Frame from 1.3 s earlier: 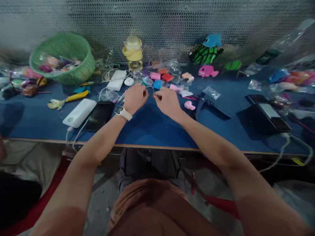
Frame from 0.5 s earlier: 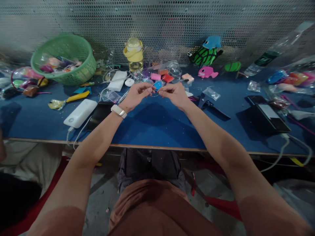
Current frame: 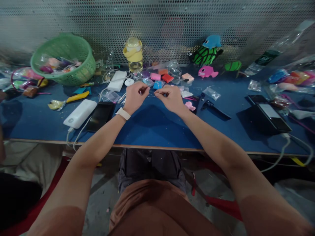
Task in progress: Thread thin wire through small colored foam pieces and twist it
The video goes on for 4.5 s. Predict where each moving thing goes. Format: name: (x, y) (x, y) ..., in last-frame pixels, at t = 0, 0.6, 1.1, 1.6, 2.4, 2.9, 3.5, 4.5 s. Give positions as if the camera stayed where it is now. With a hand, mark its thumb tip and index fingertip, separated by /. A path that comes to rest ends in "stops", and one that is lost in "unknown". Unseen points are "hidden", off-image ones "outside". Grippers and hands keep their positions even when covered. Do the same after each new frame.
left hand: (148, 88)/(147, 92) (150, 94)/(152, 95) (149, 95)/(150, 96) (147, 92)/(144, 97) (154, 89)/(153, 93) (149, 90)/(146, 93) (148, 93)/(147, 95) (131, 93)/(128, 93)

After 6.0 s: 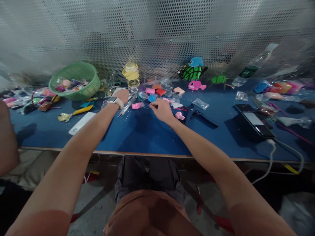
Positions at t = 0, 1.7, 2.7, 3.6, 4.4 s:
left hand: (126, 98)/(126, 96) (67, 127)/(61, 123) (142, 97)/(146, 98) (144, 103)/(142, 104) (144, 103)/(144, 105)

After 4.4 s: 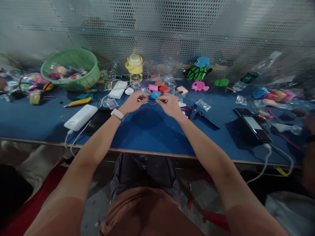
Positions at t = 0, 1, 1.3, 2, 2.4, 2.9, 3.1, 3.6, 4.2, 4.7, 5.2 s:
thin silver wire loop: (152, 101) (160, 104) (160, 105) (157, 101) (154, 100) (151, 98) (151, 98) (153, 97) (154, 98) stops
left hand: (147, 100)/(147, 101) (160, 110)/(159, 111) (161, 111)/(158, 112) (157, 101)/(155, 104) (150, 97)/(151, 99) (147, 95)/(149, 96) (146, 95)/(149, 96) (152, 92)/(151, 98) (154, 94)/(151, 101) (151, 88)/(149, 96) (157, 97)/(154, 97)
right hand: (157, 101)/(154, 103) (158, 108)/(159, 108) (157, 109)/(159, 109) (157, 102)/(157, 103) (155, 99)/(156, 101) (153, 99)/(154, 102) (153, 99)/(153, 102) (153, 96)/(154, 99) (152, 98)/(154, 101) (160, 94)/(159, 100) (153, 95)/(155, 99)

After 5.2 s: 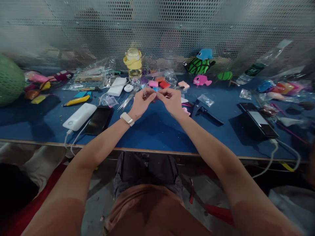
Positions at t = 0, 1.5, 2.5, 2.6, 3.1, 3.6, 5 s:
left hand: (158, 93)/(154, 93) (156, 96)/(153, 100) (157, 92)/(154, 92) (156, 92)/(154, 93) (154, 89)/(150, 94) (156, 91)/(152, 99) (157, 96)/(155, 103)

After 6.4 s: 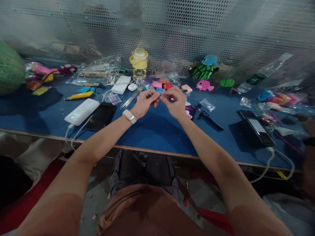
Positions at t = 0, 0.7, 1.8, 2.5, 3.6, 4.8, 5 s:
left hand: (164, 90)/(158, 98) (160, 93)/(158, 97) (159, 96)/(156, 100) (161, 93)/(155, 102) (163, 91)/(153, 100) (157, 94)/(153, 100) (157, 95)/(157, 100)

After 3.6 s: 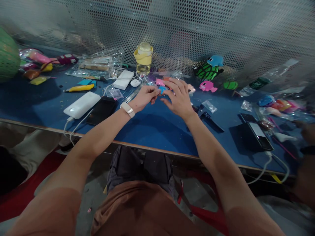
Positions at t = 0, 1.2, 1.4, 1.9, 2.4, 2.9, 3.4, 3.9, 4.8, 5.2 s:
left hand: (167, 89)/(156, 97) (161, 91)/(156, 98) (161, 93)/(159, 97) (161, 91)/(156, 97) (167, 89)/(156, 99) (161, 88)/(156, 97) (162, 88)/(156, 96) (161, 88)/(157, 95) (159, 86)/(153, 93) (161, 88)/(152, 94)
right hand: (158, 99)/(158, 94) (160, 98)/(159, 97) (160, 97)/(160, 97) (159, 100)/(160, 99) (160, 99)/(159, 98) (160, 96)/(158, 98) (162, 94)/(160, 95) (162, 94)/(160, 94) (162, 93)/(159, 93) (169, 86)/(165, 91)

